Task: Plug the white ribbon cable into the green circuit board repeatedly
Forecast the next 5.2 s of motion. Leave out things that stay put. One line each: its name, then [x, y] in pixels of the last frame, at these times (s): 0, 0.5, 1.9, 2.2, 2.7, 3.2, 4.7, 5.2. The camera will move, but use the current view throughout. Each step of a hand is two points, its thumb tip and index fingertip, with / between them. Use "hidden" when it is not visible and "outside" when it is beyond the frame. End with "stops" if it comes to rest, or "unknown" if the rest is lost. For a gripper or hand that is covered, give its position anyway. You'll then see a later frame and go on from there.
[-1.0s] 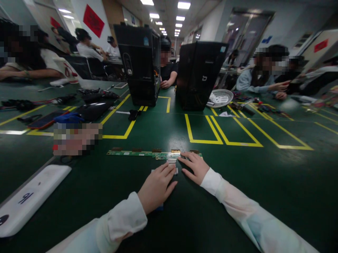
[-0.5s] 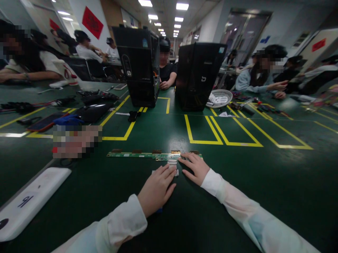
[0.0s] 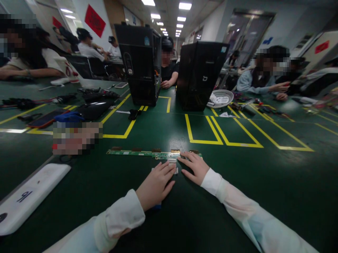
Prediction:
white ribbon cable: [173, 162] [172, 162] [159, 180] [159, 180] [160, 180] [190, 191] hidden hidden
long green circuit board: [154, 154] [154, 154] [154, 154] [154, 154] [154, 154] [180, 164] hidden [280, 161]
left hand: [174, 182]/[179, 169] [175, 184]/[179, 169] [108, 200]/[108, 185] [105, 189]/[105, 176] stops
right hand: [183, 170]/[177, 158] [183, 170]/[177, 158] [183, 170]/[178, 158] [182, 171]/[176, 159] [174, 180]/[169, 167] [205, 188]/[197, 176] unknown

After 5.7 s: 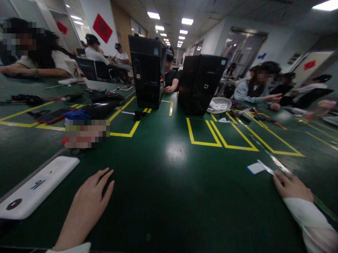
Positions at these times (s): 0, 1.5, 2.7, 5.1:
white ribbon cable: [261, 167] [146, 200] [145, 203] [145, 203]
right hand: [272, 176]/[272, 172] [171, 201]/[160, 183] [253, 153]/[263, 154] unknown

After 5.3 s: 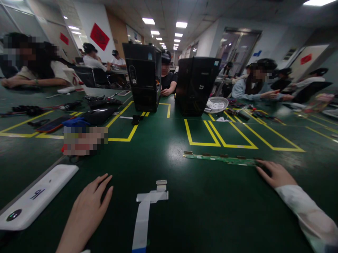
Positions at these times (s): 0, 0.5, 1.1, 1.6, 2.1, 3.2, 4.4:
white ribbon cable: [144, 207] [144, 207] [144, 207] [144, 207] [144, 207] [165, 191] [173, 170]
long green circuit board: [222, 160] [180, 160] [162, 163] [162, 163] [154, 162] stops
left hand: [112, 189]/[110, 177] [112, 189]/[109, 177] [112, 189]/[110, 176] [112, 189]/[111, 176] [112, 189]/[110, 176] [163, 204]/[172, 189] [177, 187]/[178, 174]
right hand: [257, 168]/[255, 162] [215, 165]/[212, 155] [197, 173]/[190, 164] [195, 174]/[189, 166] [183, 174]/[178, 165] [185, 173]/[179, 165] [186, 173]/[179, 165]

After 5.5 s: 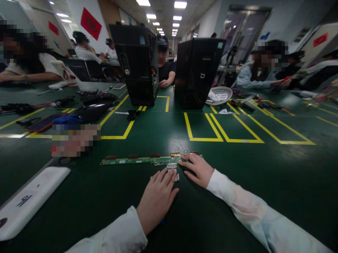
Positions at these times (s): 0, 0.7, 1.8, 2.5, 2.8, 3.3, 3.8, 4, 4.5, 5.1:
white ribbon cable: [172, 169] [172, 168] [176, 172] [159, 187] [159, 187] [161, 186] [199, 189] [223, 188] [256, 179] [261, 155]
long green circuit board: [152, 160] [152, 160] [152, 160] [152, 160] [152, 160] [152, 160] [190, 164] [218, 166] [267, 169] [284, 157]
left hand: [177, 188]/[177, 173] [177, 186]/[177, 172] [175, 179]/[178, 169] [104, 200]/[99, 183] [106, 193]/[101, 179] [107, 191]/[103, 178] stops
right hand: [185, 171]/[179, 163] [185, 172]/[178, 163] [185, 172]/[178, 163] [184, 172]/[178, 162] [183, 172]/[176, 160] [177, 182]/[170, 168] [218, 185]/[208, 173] [245, 192]/[234, 177] [282, 198]/[274, 183] [273, 166]/[279, 165]

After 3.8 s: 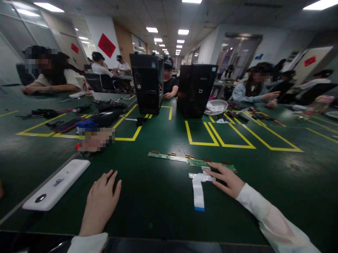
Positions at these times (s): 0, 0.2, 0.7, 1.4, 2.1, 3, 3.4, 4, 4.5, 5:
white ribbon cable: [197, 185] [219, 186] [249, 180] [252, 158] hidden [249, 154] [242, 154] [173, 166] [146, 197] [144, 197]
long green circuit board: [189, 161] [213, 163] [254, 168] [265, 156] hidden [262, 152] stops
right hand: [213, 181]/[205, 171] [238, 189]/[229, 177] [272, 196]/[266, 184] [263, 168]/[270, 168] unknown

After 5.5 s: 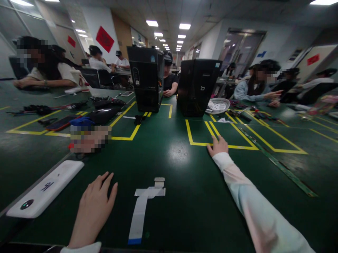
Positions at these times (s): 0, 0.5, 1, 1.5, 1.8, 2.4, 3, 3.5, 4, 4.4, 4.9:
long green circuit board: [267, 155] [267, 155] [268, 156] [254, 155] [254, 156] [251, 158] [237, 162] [223, 163] [185, 157] [163, 155] [158, 154]
right hand: [208, 145]/[212, 137] [241, 148]/[254, 150] [251, 149]/[262, 153] [261, 161]/[265, 158] [278, 164]/[291, 171] [283, 164]/[295, 167] [267, 169]/[271, 166] [260, 171]/[261, 164] [232, 172]/[226, 162] [211, 172]/[204, 164] [191, 164]/[186, 158]

